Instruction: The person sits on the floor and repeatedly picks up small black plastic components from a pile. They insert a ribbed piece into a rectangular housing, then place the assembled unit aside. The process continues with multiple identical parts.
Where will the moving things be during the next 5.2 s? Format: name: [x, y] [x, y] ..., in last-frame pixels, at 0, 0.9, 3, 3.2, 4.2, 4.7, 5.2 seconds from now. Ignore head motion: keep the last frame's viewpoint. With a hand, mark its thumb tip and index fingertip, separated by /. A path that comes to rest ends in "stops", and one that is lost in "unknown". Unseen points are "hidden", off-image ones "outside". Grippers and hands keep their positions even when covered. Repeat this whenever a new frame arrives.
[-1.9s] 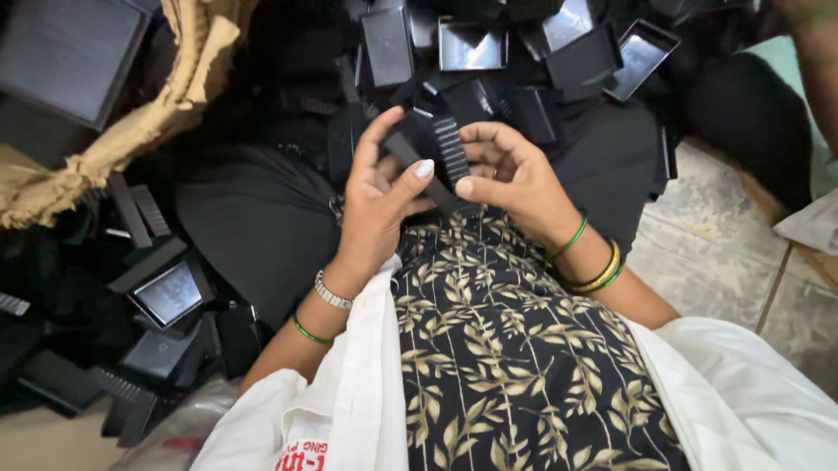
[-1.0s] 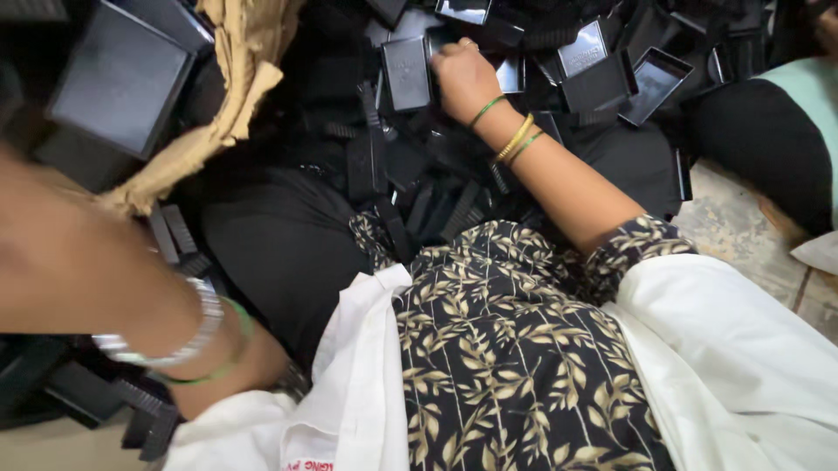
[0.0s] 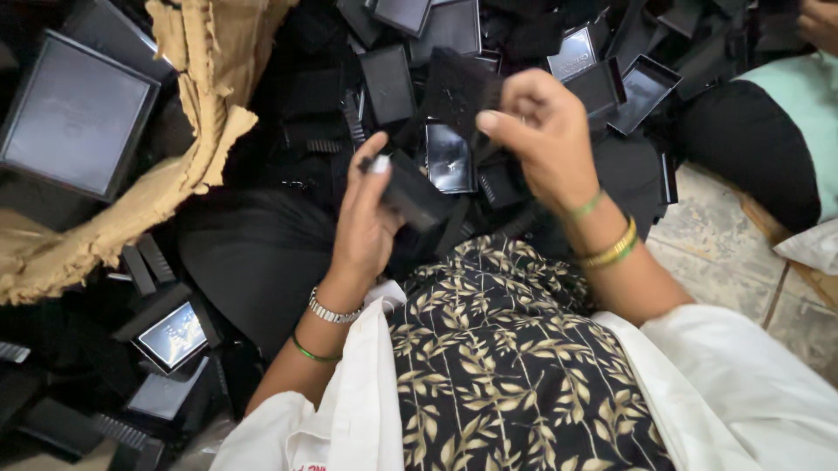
black plastic housing: [411, 194] [431, 201] hidden hidden hidden hidden hidden
black ribbed insert: [458, 92] [457, 169] hidden hidden hidden hidden hidden
black plastic housing: hidden hidden [422, 142] [411, 154] [442, 186] [391, 182] hidden
black ribbed insert: hidden hidden hidden hidden [459, 162] [376, 148] hidden
left hand: [375, 165]/[383, 134] [418, 183]/[404, 128] [383, 134]/[407, 122] [402, 151]/[398, 120] [451, 199]/[418, 135] [325, 188]/[292, 150] [403, 142]/[387, 106]
right hand: [486, 125]/[497, 111] [489, 206]/[480, 154] unknown

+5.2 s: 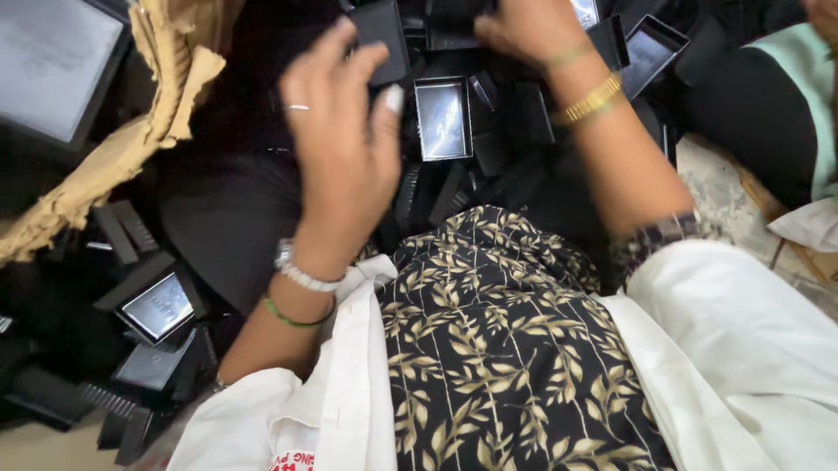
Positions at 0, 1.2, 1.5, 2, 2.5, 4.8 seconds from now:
black plastic housing: [456, 24] [382, 143] [415, 156] [422, 186] hidden hidden
black ribbed insert: hidden [437, 105] [443, 144] [442, 178] hidden hidden
glossy black plastic housing: [443, 119] [443, 119] [443, 119] [443, 119] [433, 122] [19, 148]
left hand: [388, 104]/[369, 63] [377, 135]/[354, 83] [423, 168]/[392, 94] [421, 184]/[404, 122] unknown
right hand: [479, 25]/[495, 7] [505, 82]/[496, 86] [464, 175]/[457, 134] [443, 235]/[437, 165] [439, 133]/[463, 103] [458, 87]/[456, 71]

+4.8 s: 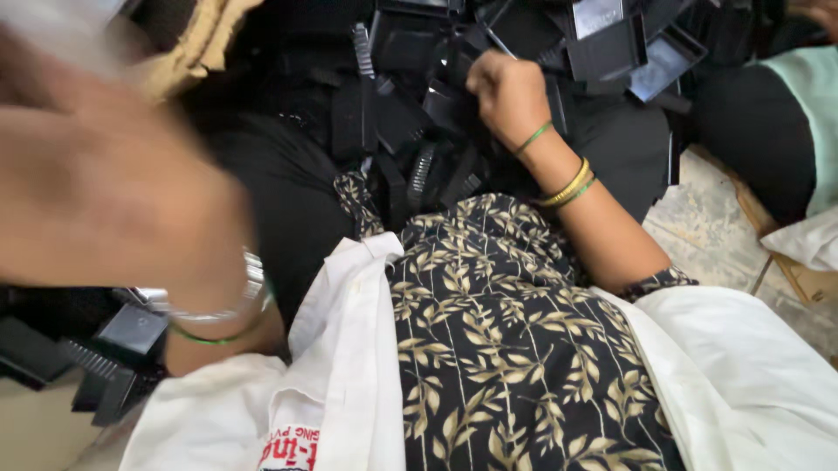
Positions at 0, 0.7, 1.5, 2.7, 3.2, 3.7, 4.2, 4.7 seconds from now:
black plastic housing: hidden [392, 60] [441, 157] [464, 164] hidden hidden hidden hidden
black ribbed insert: hidden [461, 41] [480, 151] [486, 150] hidden hidden hidden hidden
left hand: [191, 63]/[152, 10] [413, 108]/[411, 77] [444, 162]/[434, 86] [446, 159]/[442, 103] [187, 43]/outside [379, 104]/[384, 86] [389, 114]/[398, 102] [383, 102]/[441, 103]
right hand: [477, 71]/[477, 55] [442, 98]/[440, 89] [492, 146]/[499, 92] [469, 202]/[479, 139] [436, 40]/[424, 29] unknown

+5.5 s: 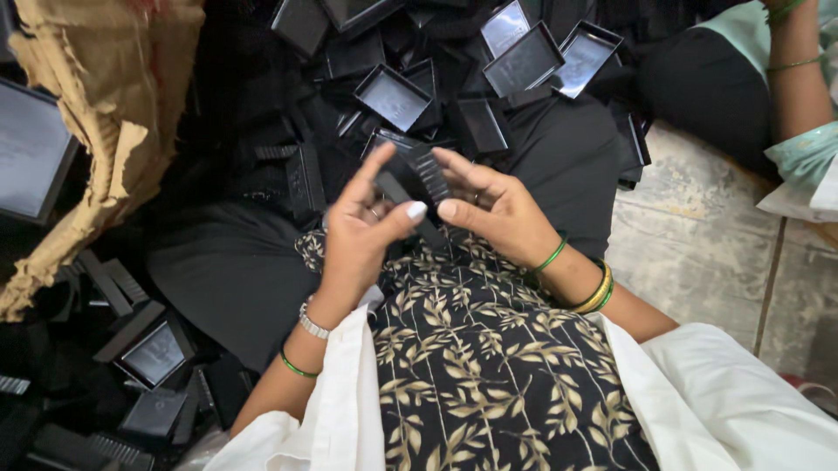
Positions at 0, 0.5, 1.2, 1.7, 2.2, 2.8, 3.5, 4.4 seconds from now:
black plastic housing: [409, 209] [375, 180] hidden hidden hidden hidden hidden hidden
black ribbed insert: [427, 177] [401, 173] hidden hidden hidden hidden hidden hidden
black plastic housing: hidden hidden hidden [367, 104] [368, 141] [386, 177] stops
black ribbed insert: hidden hidden hidden hidden [435, 13] [408, 160] [395, 161] [405, 160]
left hand: [414, 209]/[386, 145] [394, 203]/[347, 137] [403, 124]/[396, 88] [368, 122]/[343, 85] [341, 133]/[325, 92] [417, 205]/[368, 123] [411, 197]/[351, 122] [393, 187]/[347, 125]
right hand: [446, 215]/[435, 158] [432, 231]/[400, 146] outside [419, 137]/[395, 108] [451, 52]/[464, 28] [433, 215]/[421, 151] [420, 224]/[411, 154] [439, 196]/[423, 151]

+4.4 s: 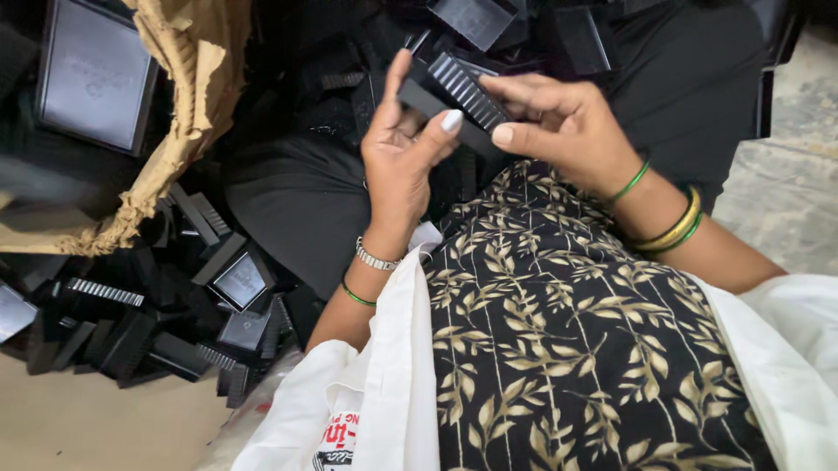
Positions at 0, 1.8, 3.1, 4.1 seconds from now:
black plastic housing: hidden hidden [473, 90] [54, 116]
left hand: [455, 122]/[407, 54] [437, 68]/[442, 33] [494, 111]/[445, 35] [162, 101]/[96, 72]

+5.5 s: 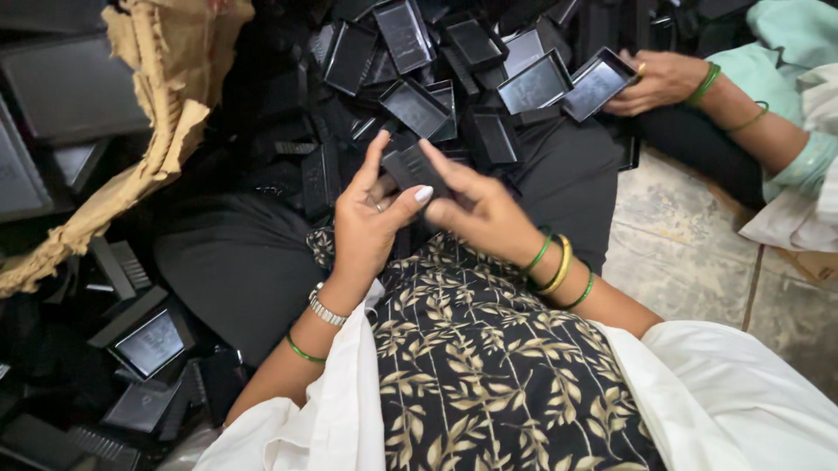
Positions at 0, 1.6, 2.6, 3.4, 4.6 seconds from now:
black plastic housing: hidden outside [359, 138] [389, 167] hidden
black ribbed insert: hidden hidden [415, 178] [431, 153] hidden
left hand: [420, 194]/[386, 134] [397, 150]/[382, 110] [356, 156]/[336, 105] [393, 170]/[355, 116] [401, 159]/[391, 124]
right hand: [429, 214]/[426, 143] [464, 30]/outside [439, 208]/[425, 143] [459, 172]/[438, 151] [526, 49]/[532, 45]

